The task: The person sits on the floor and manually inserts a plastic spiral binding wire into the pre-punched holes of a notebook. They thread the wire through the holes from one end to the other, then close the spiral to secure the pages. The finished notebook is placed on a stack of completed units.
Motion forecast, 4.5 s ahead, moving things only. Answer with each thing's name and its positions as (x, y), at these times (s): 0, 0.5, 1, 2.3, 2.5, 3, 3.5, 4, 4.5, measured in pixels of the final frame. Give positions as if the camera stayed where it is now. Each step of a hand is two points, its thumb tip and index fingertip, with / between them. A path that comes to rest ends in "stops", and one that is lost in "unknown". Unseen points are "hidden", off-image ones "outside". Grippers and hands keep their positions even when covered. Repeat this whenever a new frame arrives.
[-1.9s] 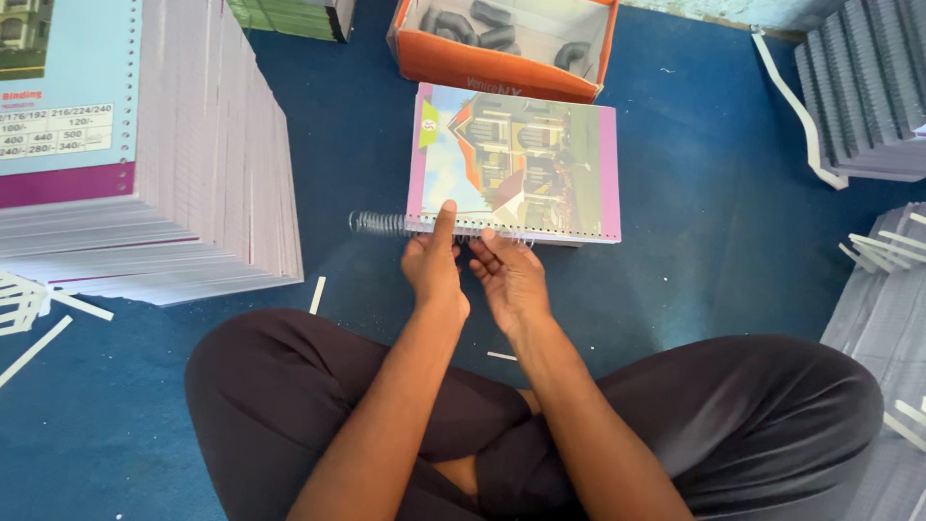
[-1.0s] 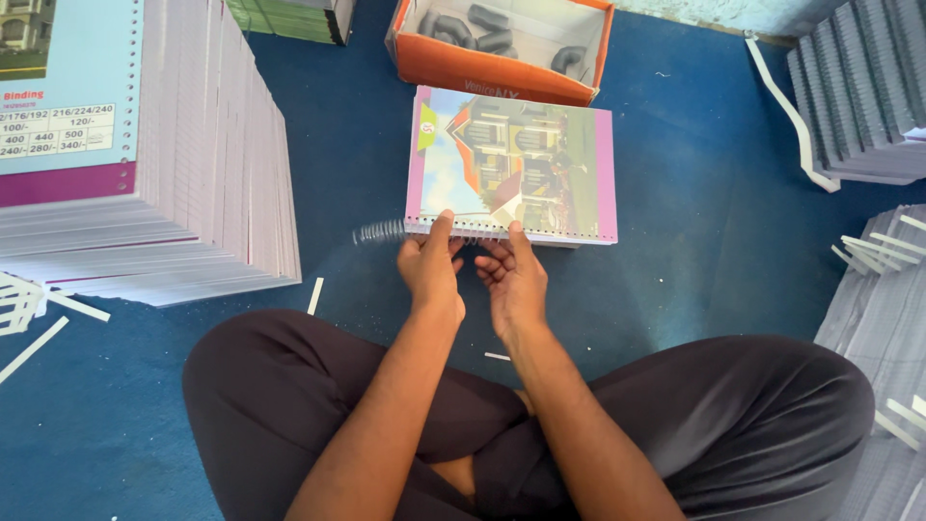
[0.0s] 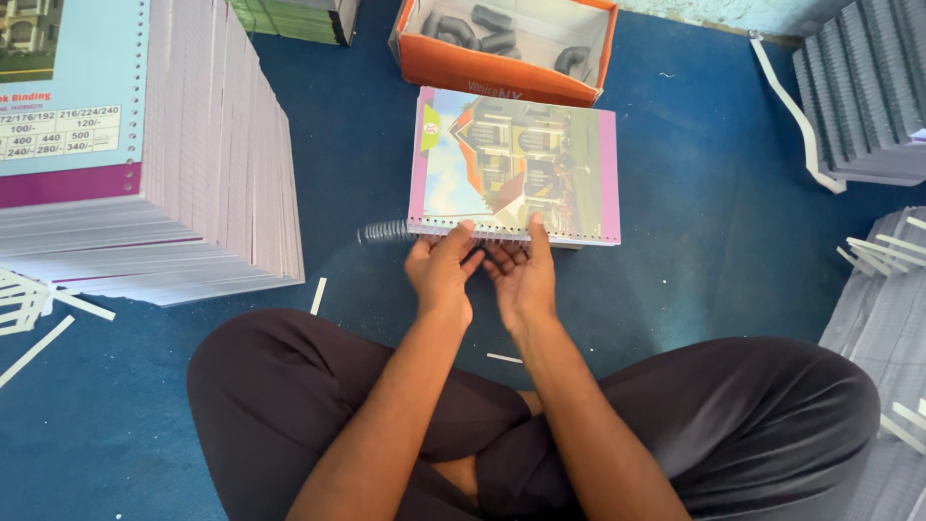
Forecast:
left hand: (467, 225)/(455, 222) (469, 220)/(465, 218) (460, 213)/(461, 227) (466, 215)/(460, 220) (463, 210)/(464, 215) (471, 214)/(465, 226) (446, 211)/(446, 225) (434, 224)/(440, 216) (440, 208)/(442, 235)
right hand: (539, 222)/(511, 226) (510, 221)/(505, 238) (536, 229)/(505, 237) (515, 225)/(503, 227) (500, 234)/(499, 231) (495, 232)/(492, 237) (506, 222)/(488, 229) (499, 227)/(493, 232) (512, 225)/(498, 227)

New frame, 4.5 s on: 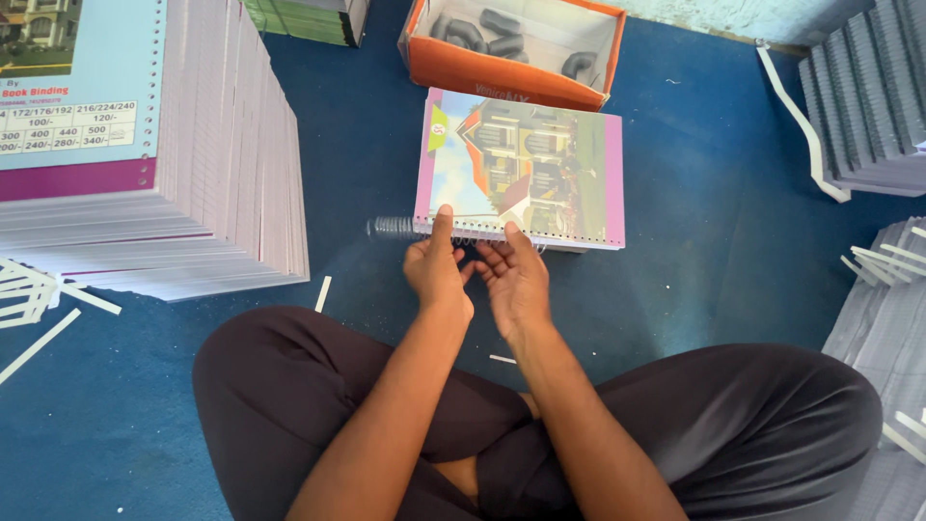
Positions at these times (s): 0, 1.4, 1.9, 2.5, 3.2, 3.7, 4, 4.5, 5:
left hand: (445, 211)/(445, 238) (488, 234)/(485, 232) (464, 231)/(458, 224) (456, 224)/(448, 232) (452, 217)/(444, 240) (437, 216)/(439, 236) (432, 216)/(439, 229) (424, 222)/(424, 220) (434, 212)/(423, 221)
right hand: (515, 229)/(501, 230) (546, 237)/(521, 243) (540, 230)/(526, 232) (524, 232)/(507, 235) (504, 239)/(494, 232) stops

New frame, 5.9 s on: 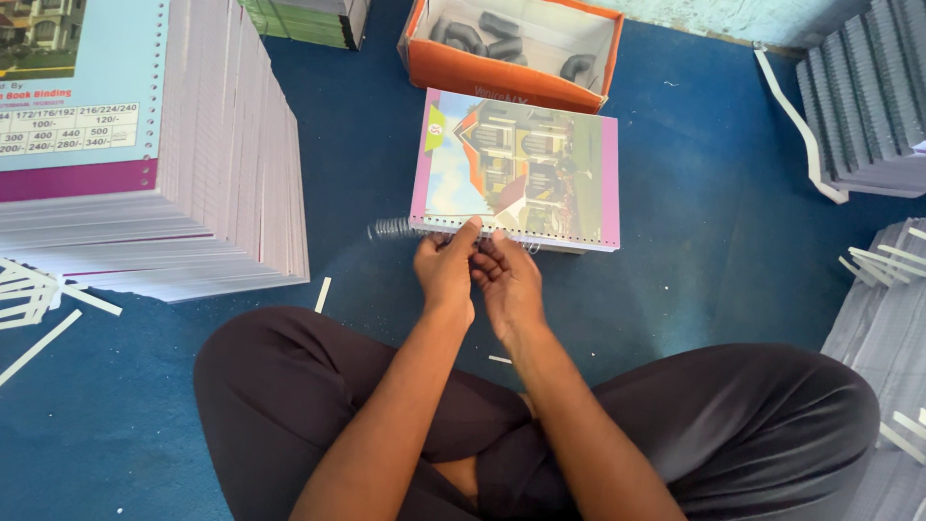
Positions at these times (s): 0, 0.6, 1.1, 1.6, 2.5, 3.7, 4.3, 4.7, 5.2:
left hand: (474, 220)/(459, 225) (473, 217)/(470, 233) (482, 221)/(477, 236) (484, 222)/(478, 232) (454, 221)/(453, 219) (430, 215)/(443, 217) (432, 212)/(437, 220) (434, 204)/(435, 229) (473, 225)/(465, 223)
right hand: (506, 235)/(493, 239) (519, 231)/(504, 242) (540, 236)/(518, 238) (543, 231)/(520, 238) (535, 223)/(501, 234) (510, 221)/(500, 237) (518, 227)/(511, 242) (553, 237)/(527, 237) (553, 223)/(517, 237)

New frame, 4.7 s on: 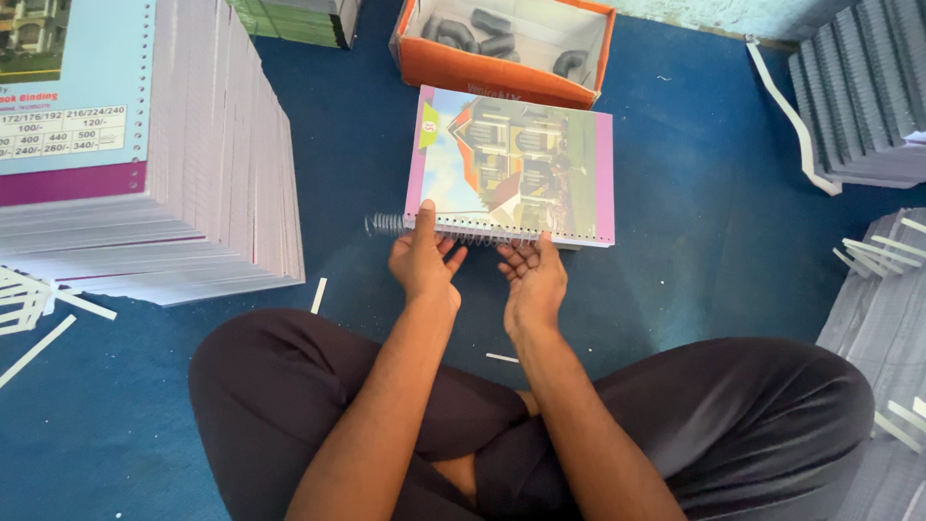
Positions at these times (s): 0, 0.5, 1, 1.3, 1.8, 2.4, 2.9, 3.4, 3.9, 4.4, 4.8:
left hand: (429, 203)/(430, 229) (468, 224)/(460, 221) (451, 210)/(463, 219) (438, 211)/(444, 228) (421, 213)/(433, 214) (483, 233)/(475, 229) (442, 213)/(448, 217) (440, 222)/(441, 222) (447, 219)/(438, 223) (465, 230)/(451, 220) (447, 213)/(454, 216)
right hand: (549, 234)/(523, 234) (549, 220)/(513, 235) (514, 227)/(514, 233) (520, 225)/(506, 226) (513, 223)/(503, 239) (515, 223)/(507, 238) (519, 228)/(510, 247) (556, 233)/(527, 240) (558, 222)/(526, 242) (546, 224)/(521, 246) (521, 233)/(511, 236)

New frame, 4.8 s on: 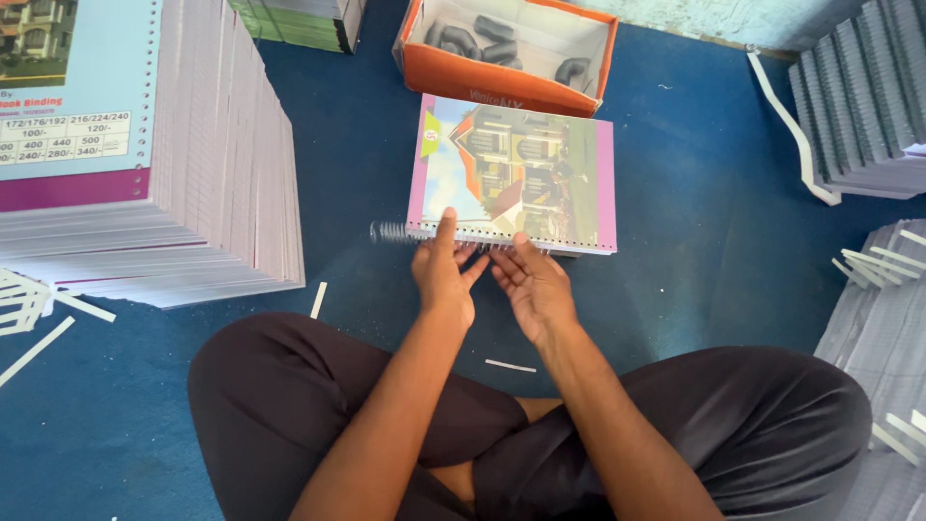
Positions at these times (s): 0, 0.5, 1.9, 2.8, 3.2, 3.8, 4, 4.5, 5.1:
left hand: (450, 217)/(456, 220) (441, 211)/(442, 237) (435, 212)/(453, 228) (486, 235)/(484, 233) (470, 221)/(468, 234) (468, 221)/(459, 235) (452, 219)/(460, 227) (459, 217)/(459, 239) (444, 212)/(445, 236)
right hand: (523, 238)/(513, 241) (518, 243)/(519, 233) (531, 237)/(520, 241) (559, 230)/(534, 248) (566, 236)/(544, 234) (542, 237)/(530, 237) (533, 239)/(527, 240) (519, 243)/(518, 237) (551, 233)/(529, 233)

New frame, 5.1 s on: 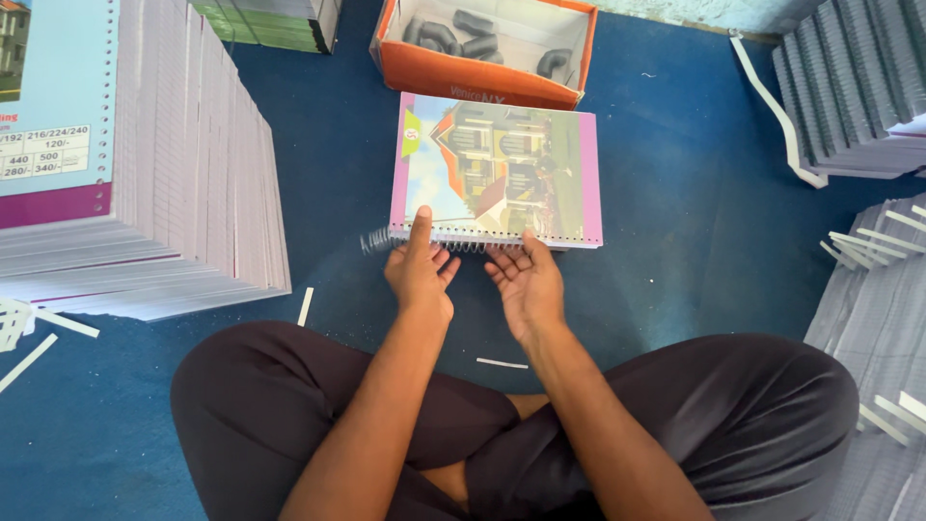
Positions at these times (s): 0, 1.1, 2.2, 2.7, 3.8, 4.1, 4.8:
left hand: (424, 213)/(427, 236) (486, 232)/(480, 243) (412, 219)/(417, 219) (452, 223)/(448, 225) (474, 223)/(463, 236) (473, 236)/(465, 230) (460, 234)/(457, 228)

